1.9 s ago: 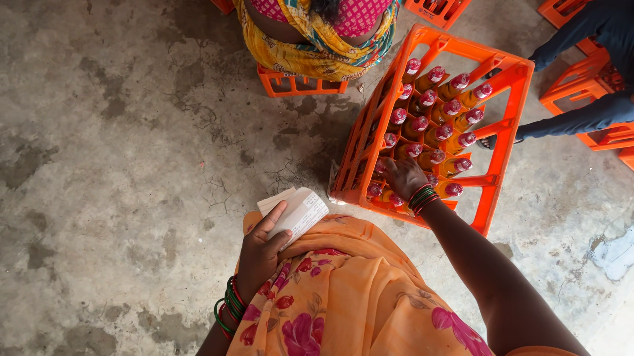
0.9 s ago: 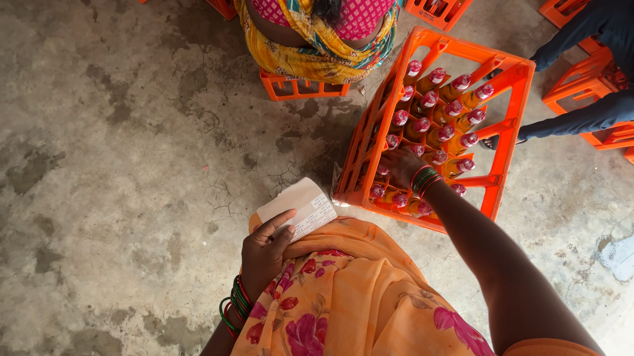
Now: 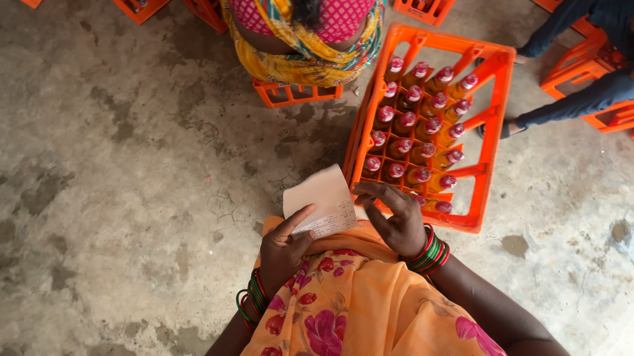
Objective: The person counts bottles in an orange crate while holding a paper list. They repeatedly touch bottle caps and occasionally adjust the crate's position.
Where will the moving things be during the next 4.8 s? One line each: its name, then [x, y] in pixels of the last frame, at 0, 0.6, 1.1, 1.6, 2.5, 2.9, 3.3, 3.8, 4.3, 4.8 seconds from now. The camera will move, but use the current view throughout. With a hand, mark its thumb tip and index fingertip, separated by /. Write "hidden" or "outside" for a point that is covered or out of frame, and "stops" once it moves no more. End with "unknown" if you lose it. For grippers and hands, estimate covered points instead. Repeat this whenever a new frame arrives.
white printed paper sheet: [320, 204] [354, 235] [342, 224] [293, 208] [273, 214] [276, 213] [298, 204] [295, 212] [307, 208] [314, 205]
left hand: [310, 234]/[313, 209] [340, 261]/[347, 223] [315, 234]/[333, 204] [276, 223]/[292, 196] [262, 229]/[269, 200] [263, 231]/[267, 218] [291, 236]/[293, 219] [299, 239]/[308, 212] [287, 224]/[294, 200] [296, 223]/[297, 200]
right hand: [364, 207]/[358, 191] [376, 228]/[373, 220] [441, 188]/[445, 182] [453, 176]/[467, 166] [448, 178]/[466, 173] [452, 191]/[460, 179] [435, 174]/[438, 166] [302, 244]/[290, 225] [444, 194]/[445, 187] [427, 180]/[423, 173]

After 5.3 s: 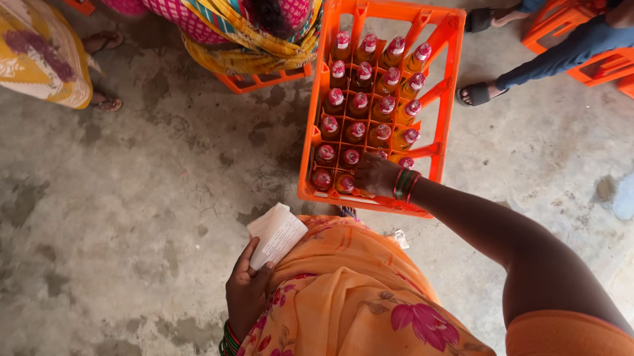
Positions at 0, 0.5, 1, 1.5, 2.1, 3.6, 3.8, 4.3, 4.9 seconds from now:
white printed paper sheet: [276, 235] [292, 258] [292, 270] [289, 283] [299, 277] [289, 292] [284, 298] [284, 294] [295, 270]
left hand: [270, 263]/[257, 241] [290, 285]/[272, 270] [293, 297]/[273, 281] [292, 312]/[269, 295] [303, 308]/[282, 288] [283, 315]/[274, 296] [276, 327]/[269, 305] [277, 321]/[269, 302] [297, 300]/[286, 283]
right hand: [365, 188]/[363, 184] [361, 189]/[362, 186] [362, 191]/[352, 184] [354, 192]/[354, 178] [338, 187]/[324, 183] [329, 191]/[312, 192] [328, 189]/[311, 189] [325, 196]/[316, 186] [319, 189]/[308, 179]

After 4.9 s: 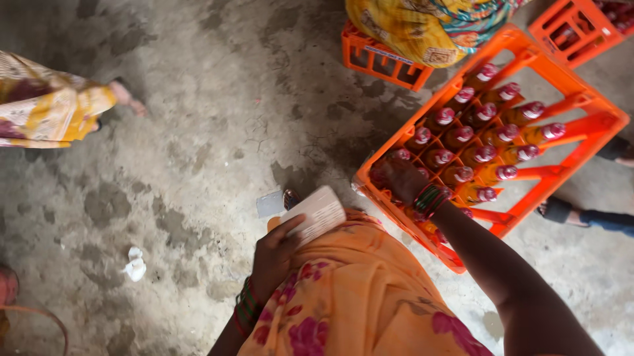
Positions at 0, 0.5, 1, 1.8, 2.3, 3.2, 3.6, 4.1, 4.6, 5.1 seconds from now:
white printed paper sheet: [315, 216] [321, 220] [303, 226] [299, 227] [300, 223] [304, 220] [323, 221] [319, 243] [303, 280] [314, 270]
left hand: [299, 238]/[300, 219] [318, 245]/[321, 220] [306, 251]/[311, 218] [287, 239]/[286, 214] [289, 236]/[285, 211] [293, 240]/[297, 222] [312, 242]/[319, 216] [293, 270]/[318, 239] [246, 273]/[303, 255] [259, 268]/[300, 243]
right hand: [379, 177]/[377, 162] [338, 227]/[337, 207] [330, 238]/[323, 225] [422, 224]/[409, 214] [421, 224]/[414, 215] [414, 231]/[408, 212] [422, 217]/[421, 199] [340, 259]/[337, 242] [316, 307]/[309, 284] [489, 271]/[489, 262]

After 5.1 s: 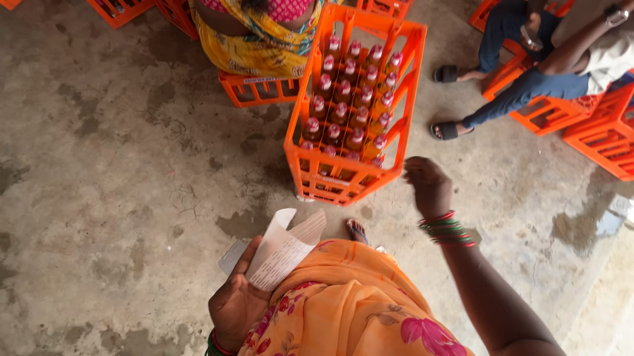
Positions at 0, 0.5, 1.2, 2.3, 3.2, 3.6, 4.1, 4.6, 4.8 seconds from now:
white printed paper sheet: [284, 249] [332, 259] [362, 265] [337, 273] [274, 308] [283, 305] [276, 305] [302, 314] [306, 318]
left hand: [235, 273]/[262, 239] [302, 281]/[307, 253] [346, 296]/[336, 269] [324, 302]/[307, 285] [271, 330]/[239, 319] [278, 329]/[246, 316] [279, 332]/[247, 315] [262, 326]/[241, 317] [254, 312]/[245, 296]
right hand: [411, 172]/[407, 166] [399, 192]/[398, 186] [389, 197]/[385, 193] [383, 198]/[378, 193] [376, 201]/[373, 199] [373, 202]/[371, 199] [383, 204]/[374, 196] [383, 203]/[368, 187] [382, 203]/[363, 189]

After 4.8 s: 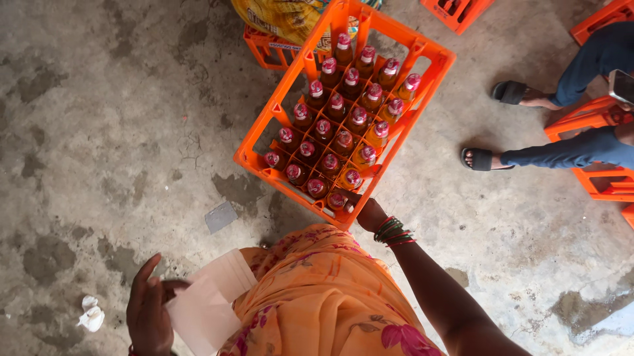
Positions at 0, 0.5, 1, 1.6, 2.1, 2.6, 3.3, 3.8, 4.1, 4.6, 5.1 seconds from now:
white printed paper sheet: [210, 302] [225, 247] hidden hidden [281, 239] [282, 236] [345, 238] [320, 228] [332, 262] [299, 286] [249, 249]
orange crate of bottles: [345, 112] [345, 112] [324, 115] [307, 112] [318, 142] [443, 281] [470, 259] [458, 257] [356, 238] stops
left hand: [155, 280]/[159, 260] [238, 204]/[250, 202] [298, 200]/[302, 204] [295, 207]/[299, 205] [292, 216]/[292, 208] [302, 236]/[305, 229] [367, 231]/[362, 236] [361, 226]/[346, 222] [353, 240]/[327, 247] [322, 263]/[293, 261] [223, 254]/[242, 239]
right hand: [357, 211]/[341, 190] [406, 176]/[407, 173] [384, 50]/[408, 48] [380, 41]/[401, 55] [415, 73]/[431, 81] [523, 306]/[504, 324] [460, 307]/[457, 311] [438, 306]/[453, 313] [415, 316]/[426, 314] [318, 296]/[323, 268] [266, 242]/[276, 233]

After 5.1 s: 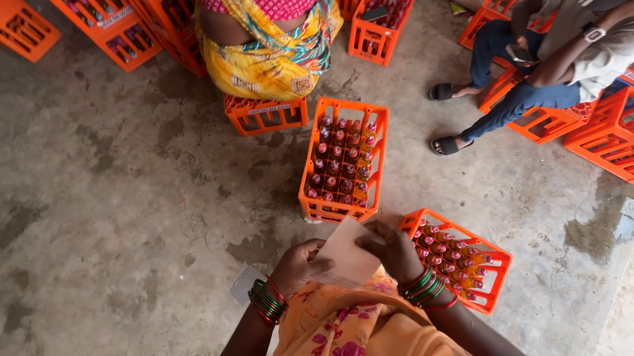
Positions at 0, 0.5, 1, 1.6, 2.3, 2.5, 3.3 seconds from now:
white printed paper sheet: [347, 253] [318, 196] [320, 171] [225, 161] [242, 144] [271, 152] [306, 151]
left hand: [333, 261]/[336, 249] [307, 202]/[314, 197] [318, 186]/[320, 179] [228, 174]/[240, 167] [224, 158]/[236, 148] [262, 170]/[274, 169] [292, 165]/[300, 169]
right hand: [358, 241]/[359, 234] [346, 203]/[346, 197] [329, 188]/[323, 175] [239, 185]/[227, 170] [253, 178]/[242, 162] [280, 182]/[270, 165] [303, 168]/[296, 150]

